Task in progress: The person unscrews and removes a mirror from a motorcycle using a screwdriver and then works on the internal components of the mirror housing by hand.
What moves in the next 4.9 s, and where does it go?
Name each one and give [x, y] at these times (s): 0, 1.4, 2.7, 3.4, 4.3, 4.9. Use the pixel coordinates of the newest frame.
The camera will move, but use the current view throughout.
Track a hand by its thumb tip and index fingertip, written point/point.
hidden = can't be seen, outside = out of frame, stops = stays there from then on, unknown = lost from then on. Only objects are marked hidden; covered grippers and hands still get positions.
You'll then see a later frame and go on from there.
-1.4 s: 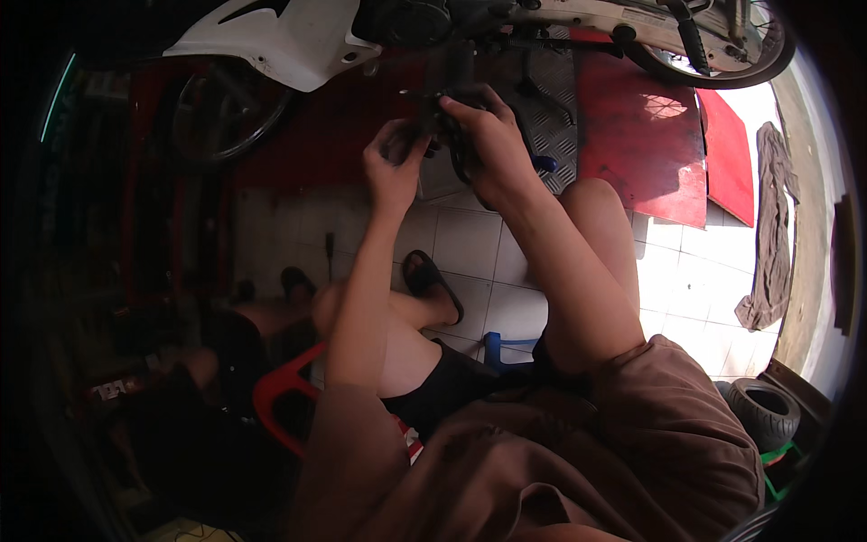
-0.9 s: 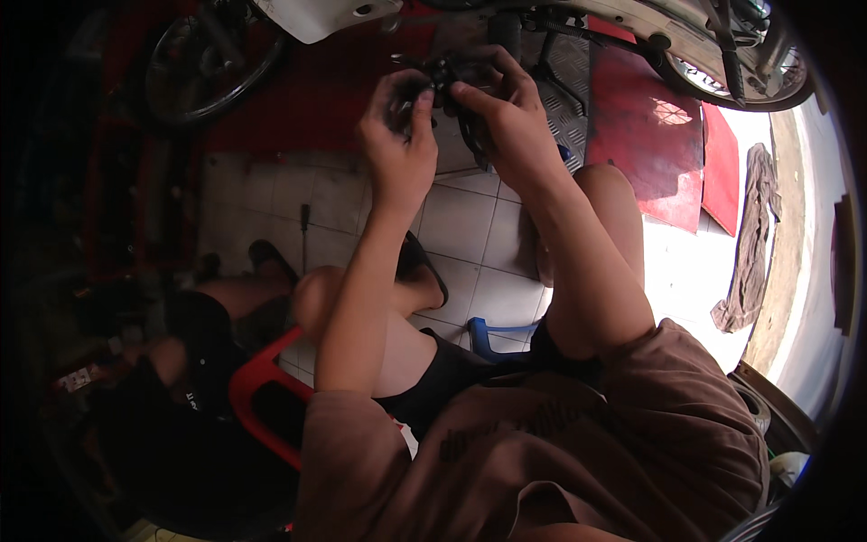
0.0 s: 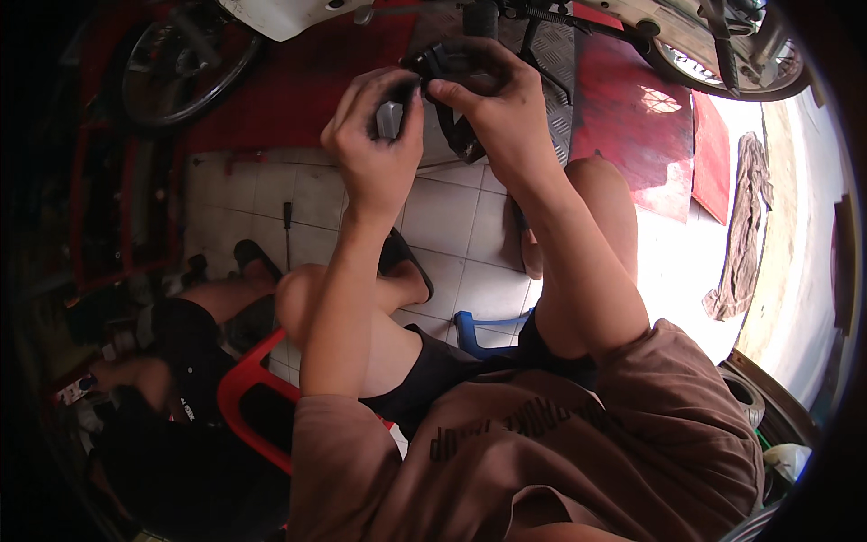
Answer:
black motorcycle mirror with stem and mounting bracket: [447, 81] [430, 92] [436, 93] [451, 89] [525, 51] [555, 37]
left hand: [413, 91]/[407, 76] [397, 95]/[393, 79] [397, 100]/[396, 78] [416, 101]/[416, 81] [485, 74]/[493, 59] [529, 55]/[530, 43]
right hand: [437, 89]/[444, 52] [423, 94]/[434, 61] [424, 96]/[438, 60] [442, 93]/[448, 60] [529, 66]/[541, 26] [565, 57]/[573, 18]

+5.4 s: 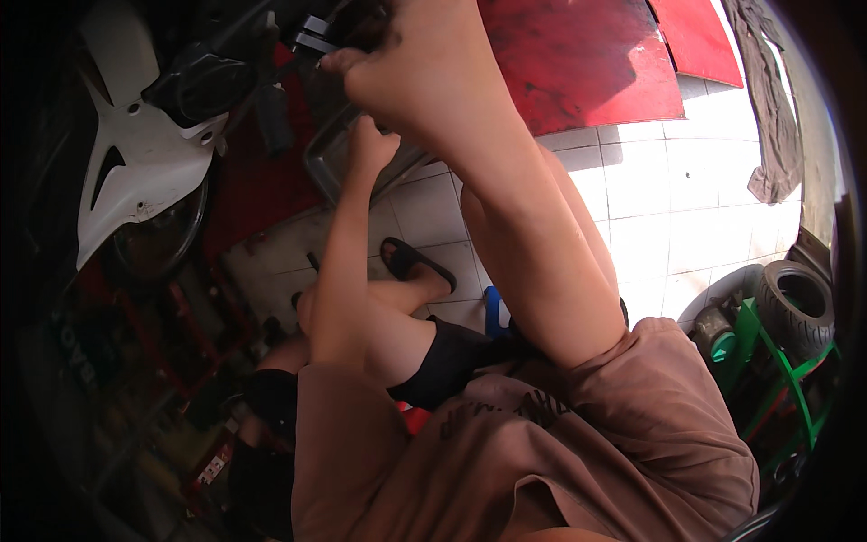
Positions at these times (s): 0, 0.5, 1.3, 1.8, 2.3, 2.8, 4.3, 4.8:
black motorcycle mirror with stem and mounting bracket: [336, 33] outside [289, 222] [252, 268] [249, 254] [247, 244] [255, 235] [262, 232]
left hand: [398, 113]/[389, 104] [377, 101]/[366, 108] [281, 250]/[272, 238] [241, 281]/[235, 273] [245, 271]/[233, 268] [237, 275]/[211, 264] [251, 255]/[244, 251] [256, 255]/[244, 253]
right hand: [336, 45]/outside [385, 13]/outside [277, 240]/[257, 181] [257, 275]/[239, 252] [256, 260]/[239, 238] [258, 242]/[241, 215] [268, 243]/[242, 227] [276, 236]/[249, 218]

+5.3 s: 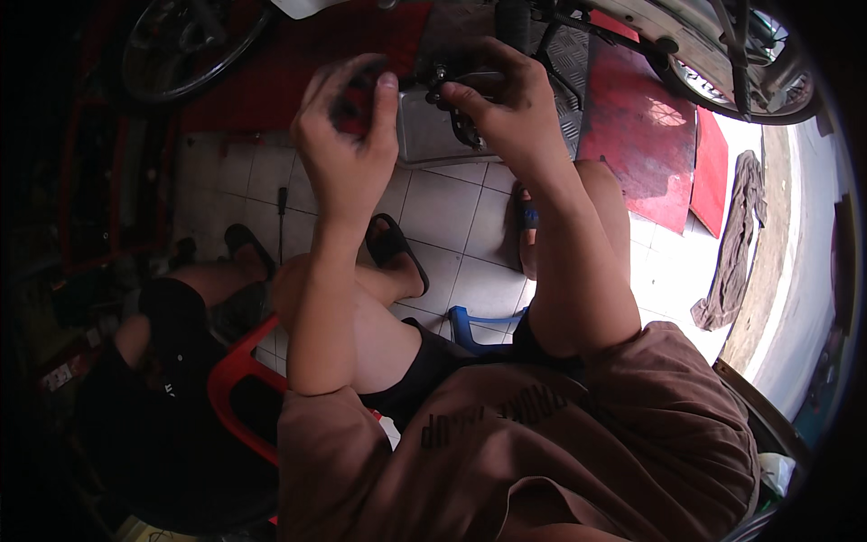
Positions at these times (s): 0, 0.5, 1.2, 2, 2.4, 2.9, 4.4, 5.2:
black motorcycle mirror with stem and mounting bracket: [455, 92] [462, 110] [468, 118] [464, 109] [463, 114] [535, 54] [443, 42] [388, 121]
left hand: [395, 78]/[384, 64] [404, 108]/[403, 88] [421, 119]/[414, 109] [411, 115]/[403, 94] [441, 134]/[437, 135] [410, 93]/[408, 102] [262, 114]/[283, 109] [242, 110]/[275, 77]
right hand: [451, 91]/[450, 60] [453, 98]/[450, 63] [460, 104]/[451, 75] [465, 98]/[463, 69] [469, 111]/[455, 87] [526, 55]/[517, 45] [510, 56]/[488, 80] [454, 98]/[455, 130]

